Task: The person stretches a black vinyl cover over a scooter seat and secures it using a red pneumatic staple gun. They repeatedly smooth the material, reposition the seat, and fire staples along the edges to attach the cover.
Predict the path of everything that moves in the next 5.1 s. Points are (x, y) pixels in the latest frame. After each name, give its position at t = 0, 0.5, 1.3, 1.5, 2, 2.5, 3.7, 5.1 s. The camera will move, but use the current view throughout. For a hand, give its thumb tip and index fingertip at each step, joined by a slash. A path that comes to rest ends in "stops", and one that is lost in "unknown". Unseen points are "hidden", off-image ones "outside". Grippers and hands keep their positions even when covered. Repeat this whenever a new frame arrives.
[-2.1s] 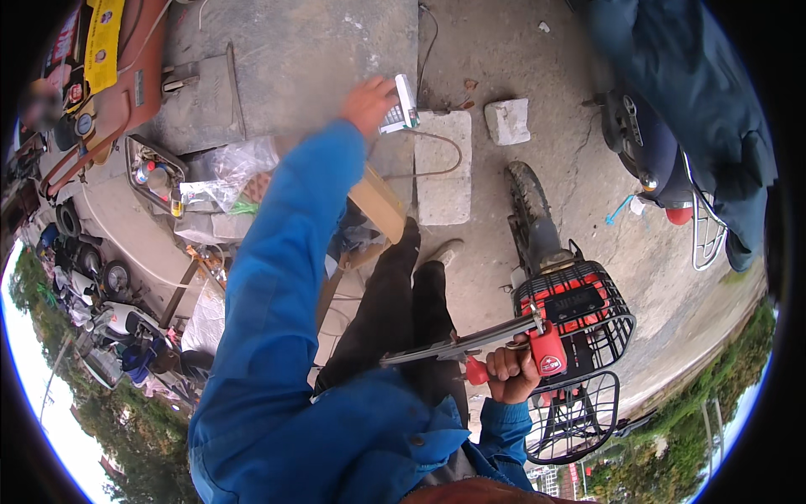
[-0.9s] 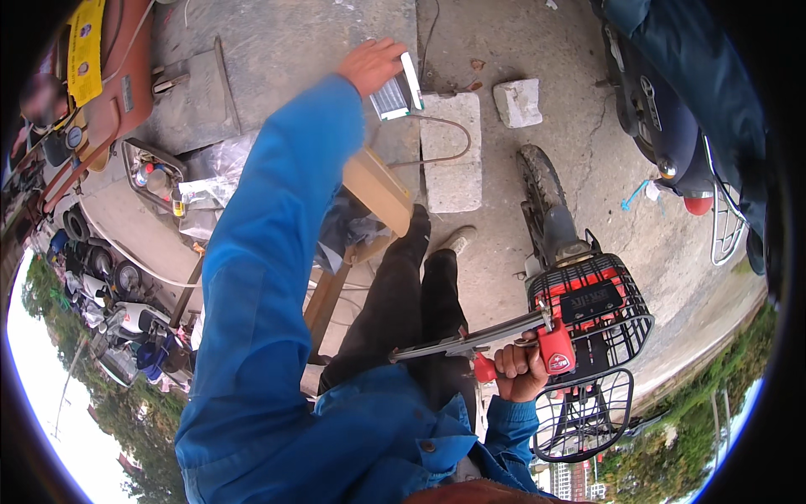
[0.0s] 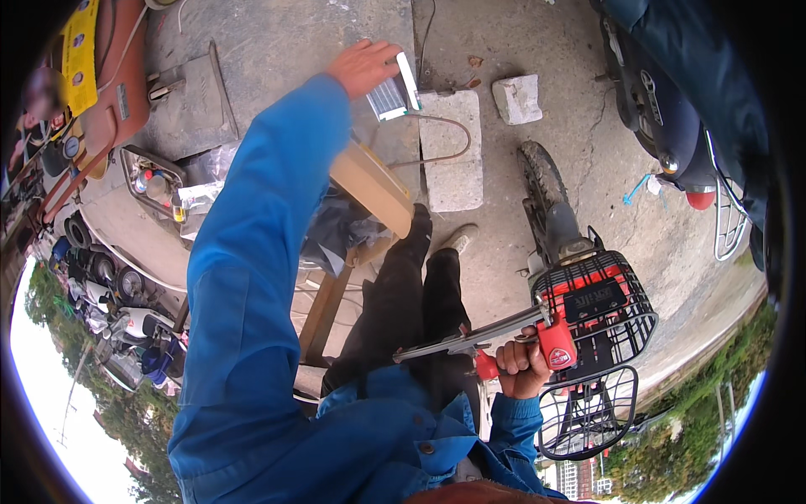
red pneumatic staple gun: (530, 339) (530, 338) (533, 342) (533, 344) (533, 347) (533, 349) (544, 365) outside
left hand: (381, 74)/(391, 69) (373, 83)/(383, 79) (391, 126)/(384, 113) (394, 126)/(386, 120) (391, 112)/(375, 98) (384, 113)/(377, 89) (327, 135)/(323, 122) outside
right hand: (540, 348)/(524, 330) (541, 349)/(525, 331) (543, 353)/(529, 334) (544, 354)/(529, 335) (544, 356)/(529, 339) (543, 359)/(530, 340) (553, 378)/(539, 356) outside

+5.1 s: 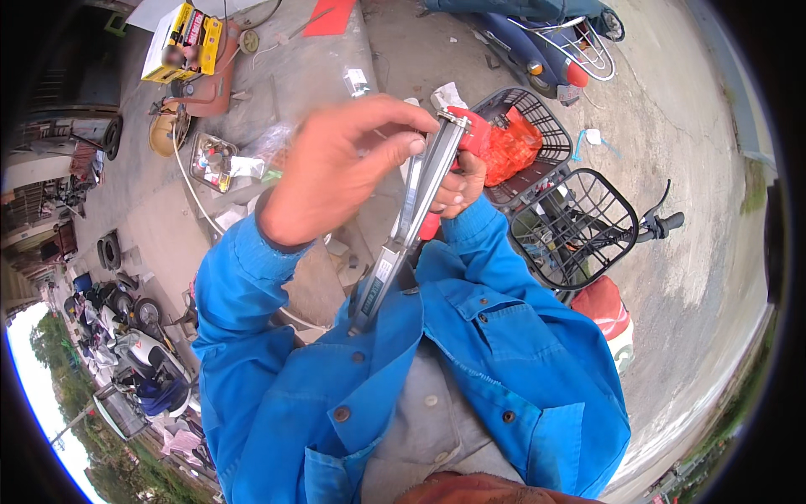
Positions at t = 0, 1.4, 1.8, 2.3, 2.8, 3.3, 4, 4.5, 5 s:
red pneumatic staple gun: (435, 176) (347, 275) (332, 352) (295, 442) (296, 444) (323, 415) (309, 408) (277, 401) (243, 404)
white air hose with metal coupler: (195, 199) (195, 199) (195, 199) (195, 199) (195, 199) (195, 199) (203, 203) (335, 245) (291, 308)
left hand: (413, 145)/(428, 128) (331, 399)/(327, 358) (340, 474)/(345, 430) (332, 499)/(333, 478) (316, 472)/(301, 448) (338, 423)/(334, 414) (325, 417)/(320, 410) (289, 413)/(287, 405) (256, 418)/(250, 404)
right hand: (474, 146)/(429, 148) (365, 219)/(350, 238) (342, 342)/(336, 353) (307, 440)/(307, 436) (300, 457)/(298, 452) (329, 424)/(314, 410) (269, 238)/(268, 222) (267, 216)/(269, 214) (260, 320)/(256, 307)

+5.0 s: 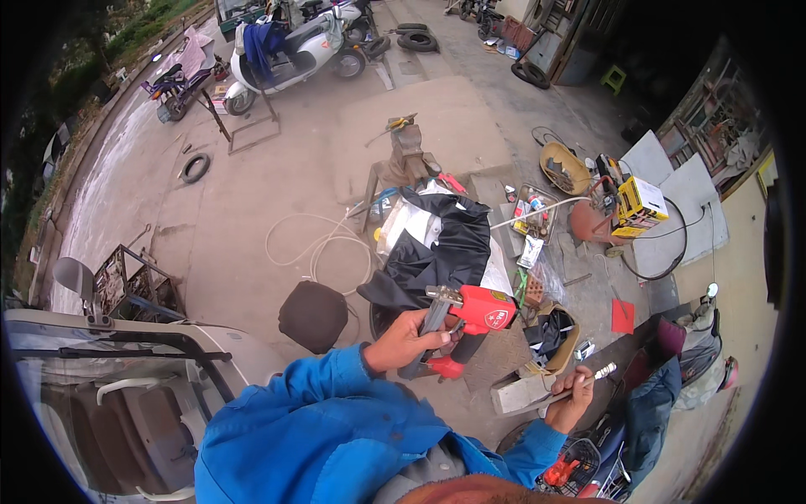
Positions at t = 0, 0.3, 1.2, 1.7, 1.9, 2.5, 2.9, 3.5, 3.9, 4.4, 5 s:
red pneumatic staple gun: (469, 321) (491, 344) (512, 369) (473, 354) (468, 351) (502, 347) (522, 368) (532, 363) (518, 348) (488, 375) (485, 357)
white air hose with metal coupler: (567, 392) (514, 403) (525, 442) (484, 428) (497, 426) (499, 454) (503, 463) (510, 460) (505, 438) (473, 419) (454, 427)
scooter seat with black vinyl cover: (435, 252) (435, 252) (435, 252) (435, 252) (435, 252) (435, 252) (435, 252) (435, 252) (435, 252) (435, 252) (438, 272)
left hand: (446, 338)/(456, 326) (470, 356)/(479, 351) (470, 380)/(474, 361) (487, 385)/(487, 385) (477, 375)/(480, 374) (525, 362)/(513, 373) (543, 396)/(523, 405) (551, 400)/(531, 403) (536, 394)/(526, 394) (494, 389)/(493, 388) (452, 313)/(450, 300)
right hand: (579, 376)/(576, 365) (507, 403)/(496, 379) (499, 424)/(509, 404) (450, 412)/(484, 398) (465, 419)/(504, 403) (470, 433)/(505, 423) (472, 434)/(505, 430) (480, 433)/(508, 429) (487, 427)/(490, 407) (468, 406)/(473, 406) (465, 374)/(477, 382)

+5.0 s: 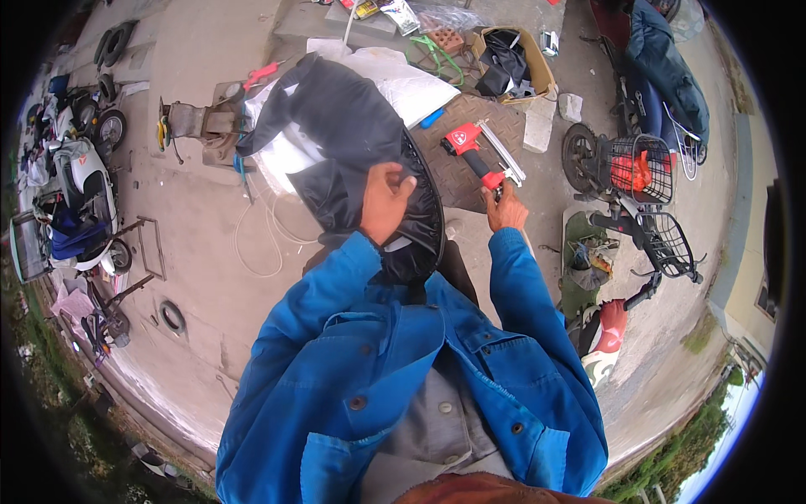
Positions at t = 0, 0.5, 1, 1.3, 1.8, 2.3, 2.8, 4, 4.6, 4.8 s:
white air hose with metal coupler: (526, 239) (537, 248) (532, 221) stops
scooter seat with black vinyl cover: (353, 164) (357, 167) (363, 147) (349, 131) (315, 113) (282, 71) (245, 80) (276, 138) (257, 104) (255, 103)
left hand: (410, 178)/(395, 167) (330, 126)/(306, 133) (328, 129)/(327, 124) (354, 106)/(360, 106) (333, 121)/(343, 117) (287, 88)/(309, 83) (249, 113)/(278, 98) (225, 143)/(265, 169) (238, 135)/(271, 141) (236, 137)/(270, 140)
right hand: (485, 190)/(501, 183) (487, 187)/(505, 172) (387, 152)/(406, 127) (387, 147)/(411, 132) (376, 148)/(397, 143) (346, 120)/(376, 86) (290, 129)/(322, 91) (288, 152)/(320, 102) (300, 143)/(331, 103) (301, 144)/(330, 104)

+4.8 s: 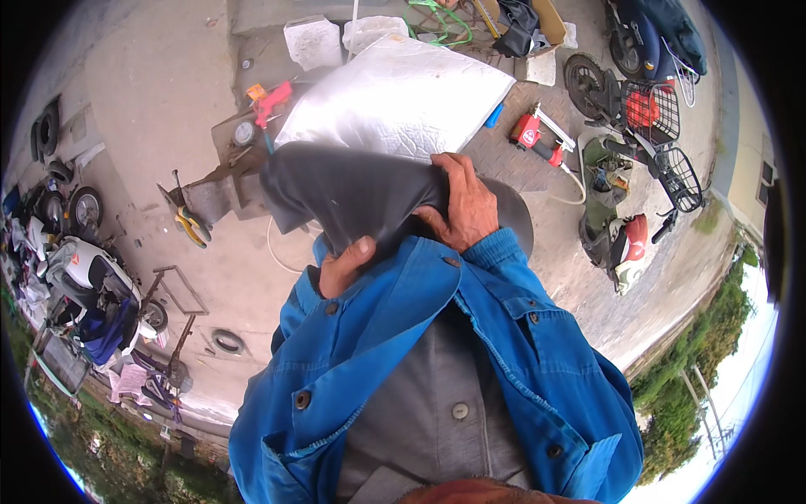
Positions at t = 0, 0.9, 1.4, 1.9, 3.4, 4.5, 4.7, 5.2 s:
scooter seat with black vinyl cover: (375, 199) (350, 181) (340, 161) (373, 145) (360, 174) (355, 167) (360, 175) (363, 152)
left hand: (361, 240)/(371, 209) (382, 194)/(384, 176) (388, 171)/(386, 152) (394, 171)/(389, 142) (365, 211)/(390, 177) (408, 228)/(423, 209) (385, 230)/(398, 206) (361, 167)/(367, 178)
right hand: (417, 208)/(438, 159) (402, 202)/(392, 142) (373, 150)/(375, 114) (414, 134)/(424, 95) (403, 198)/(426, 135) (430, 180)/(446, 127) (440, 173)/(446, 122) (423, 168)/(425, 99)

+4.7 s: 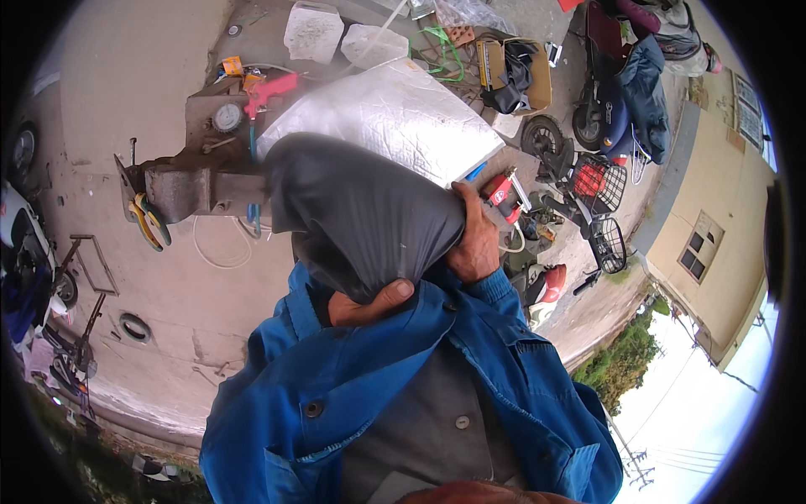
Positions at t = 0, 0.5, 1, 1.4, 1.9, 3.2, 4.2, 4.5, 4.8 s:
scooter seat with black vinyl cover: (368, 212) (369, 185) (386, 180) (388, 176) (383, 187) (347, 189) (419, 172) (423, 173) (414, 172)
left hand: (403, 281)/(407, 255) (364, 200)/(354, 206) (354, 156)/(340, 176) (360, 144)/(345, 152) (336, 156)/(321, 153) (335, 187)/(328, 168) (397, 138)/(394, 128) (388, 129)/(416, 114) (388, 132)/(401, 119)
right hand: (438, 225)/(459, 181) (424, 217)/(452, 157) (438, 207)/(451, 156) (433, 178)/(451, 143) (434, 216)/(453, 162) (346, 180)/(375, 143) (450, 130)/(455, 124) (452, 136)/(458, 125) (452, 139)/(456, 127)

